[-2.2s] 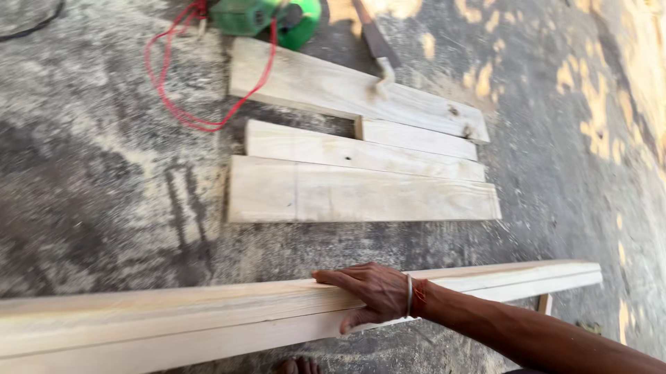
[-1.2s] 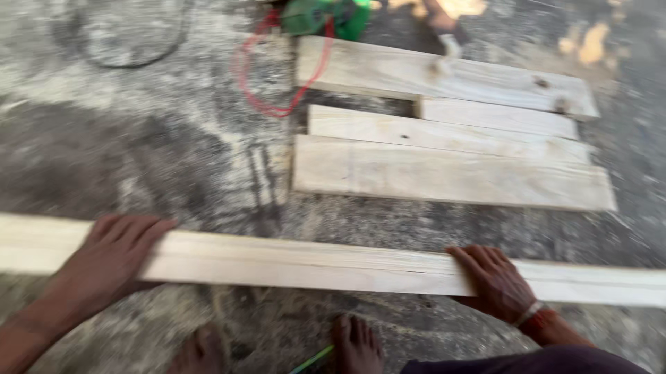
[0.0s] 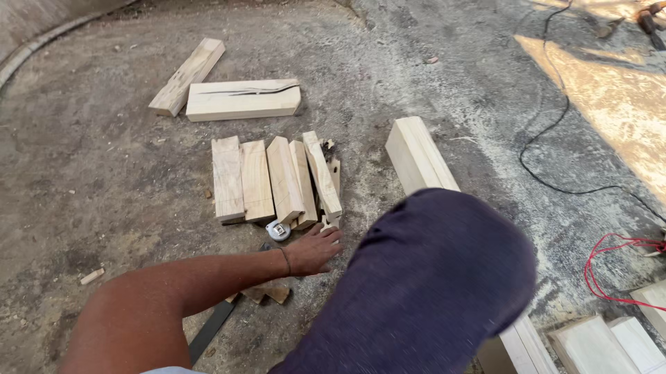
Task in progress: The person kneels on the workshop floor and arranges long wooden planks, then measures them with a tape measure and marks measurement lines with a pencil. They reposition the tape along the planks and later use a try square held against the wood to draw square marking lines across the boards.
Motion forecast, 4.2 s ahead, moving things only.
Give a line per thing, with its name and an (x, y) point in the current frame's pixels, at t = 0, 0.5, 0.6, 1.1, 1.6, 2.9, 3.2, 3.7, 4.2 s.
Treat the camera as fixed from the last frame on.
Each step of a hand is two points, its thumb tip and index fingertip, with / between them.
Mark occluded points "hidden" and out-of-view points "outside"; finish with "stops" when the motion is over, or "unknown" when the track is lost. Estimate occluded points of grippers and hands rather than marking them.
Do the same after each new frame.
blue and white tape measure: (278, 230) (278, 230) (278, 230) (316, 183) (362, 127) (483, 251) (467, 249) (474, 305) (473, 286)
green and turquoise pen: hidden hidden hidden (556, 201) (534, 137) (500, 229) (484, 223) (486, 315) (478, 282)
left hand: (328, 274)/(338, 249) (300, 276)/(309, 249) (299, 259)/(301, 243) (280, 238)/(273, 222) (380, 106)/(375, 120) (352, 233)/(343, 232) (342, 246)/(341, 233) (345, 233)/(335, 230) (343, 240)/(333, 231)

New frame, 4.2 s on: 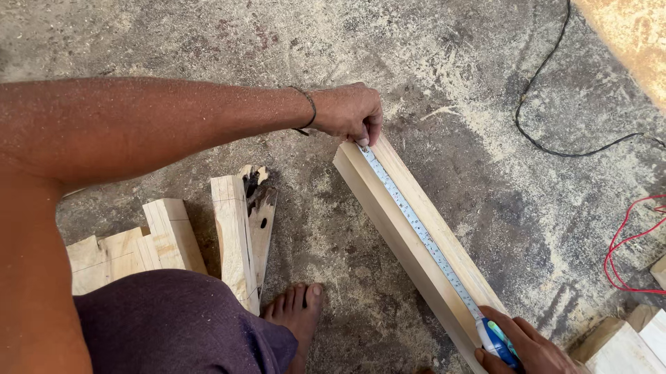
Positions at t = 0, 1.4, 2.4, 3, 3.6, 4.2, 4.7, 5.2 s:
blue and white tape measure: (495, 339) (496, 329) (502, 323) (501, 329) (498, 340) stops
green and turquoise pen: (503, 340) (510, 333) (519, 325) (518, 332) (504, 336) (494, 339) (495, 340) (505, 348)
right hand: (485, 345)/(484, 313) (481, 332)/(480, 300) (489, 323)/(491, 297) (491, 336)/(484, 299) (485, 351)/(472, 301) (473, 357)/(468, 307) (477, 356)/(465, 306) (486, 361)/(477, 314)

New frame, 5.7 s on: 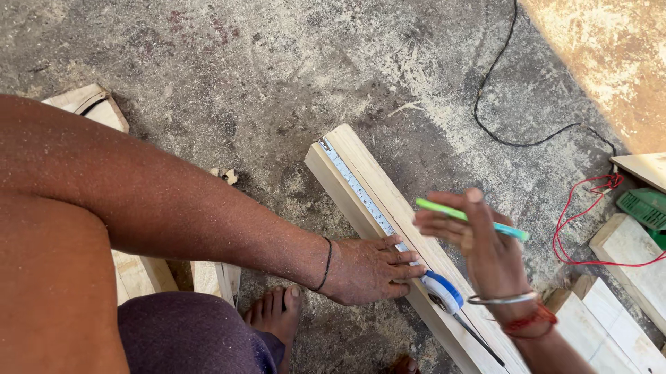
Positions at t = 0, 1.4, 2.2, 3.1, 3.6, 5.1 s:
blue and white tape measure: (442, 292) (457, 297) (356, 169) (430, 284) (358, 186) (357, 185)
green and turquoise pen: (471, 219) (411, 226) (388, 193) (443, 215) (434, 228) (427, 226)
left hand: (292, 296)/(279, 284) (300, 296)/(283, 288) (373, 297)/(380, 282) (375, 292)/(378, 283) (376, 298)/(378, 291) (371, 294)/(380, 289)
right hand: (476, 198)/(437, 205) (387, 208)/(384, 196) (369, 197)/(368, 175) (427, 197)/(407, 194) (417, 212)/(400, 207) (413, 214)/(396, 207)

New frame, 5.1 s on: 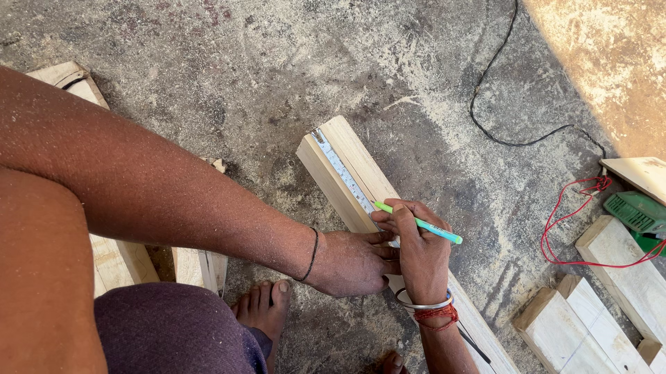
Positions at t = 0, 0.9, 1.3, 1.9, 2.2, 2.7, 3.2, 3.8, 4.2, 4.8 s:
blue and white tape measure: (349, 179) (349, 178) (349, 179) (447, 295) stops

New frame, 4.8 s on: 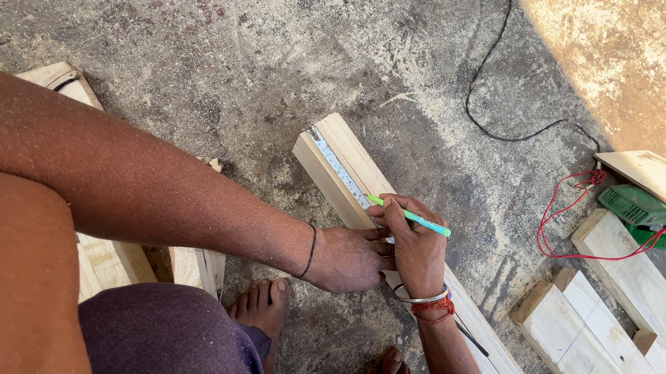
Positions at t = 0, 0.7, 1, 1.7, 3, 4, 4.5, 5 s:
left hand: (358, 283)/(364, 278) (359, 284)/(367, 280) (355, 280)/(363, 276) (358, 283)/(362, 278) (284, 292)/(276, 278) (284, 288)/(268, 281) stops
right hand: (391, 201)/(381, 197) (390, 202)/(380, 197) (392, 199)/(382, 194) (393, 198)/(384, 193) (401, 194)/(390, 192) stops

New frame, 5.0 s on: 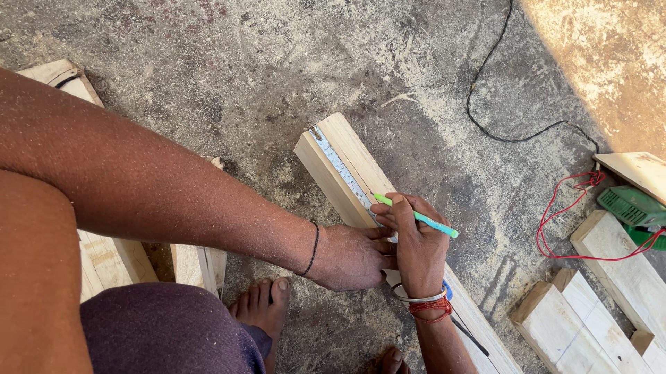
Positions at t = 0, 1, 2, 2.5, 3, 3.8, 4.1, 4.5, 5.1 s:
blue and white tape measure: (446, 291) (446, 291) (445, 291) (350, 180) (415, 273) (355, 248) (304, 212) (359, 155) (257, 125)
green and turquoise pen: (415, 215) (414, 216) (413, 215) (428, 213) (358, 136) (496, 135) (518, 173) (460, 208) (398, 204)
left hand: (283, 287)/(265, 279) (283, 292)/(272, 282) (281, 294)/(272, 282) (282, 294)/(273, 280) (278, 292)/(269, 277) (281, 292)/(270, 277) (276, 297)/(268, 276) (268, 297)/(260, 276) (273, 299)/(260, 286)
right hand: (401, 196)/(387, 195) (399, 196)/(387, 196) (398, 198)/(386, 195) (417, 191)/(398, 183) (331, 149)/(339, 109) (449, 115)/(452, 92) (479, 144)/(480, 120) (432, 190)/(429, 182) (368, 192)/(366, 188)

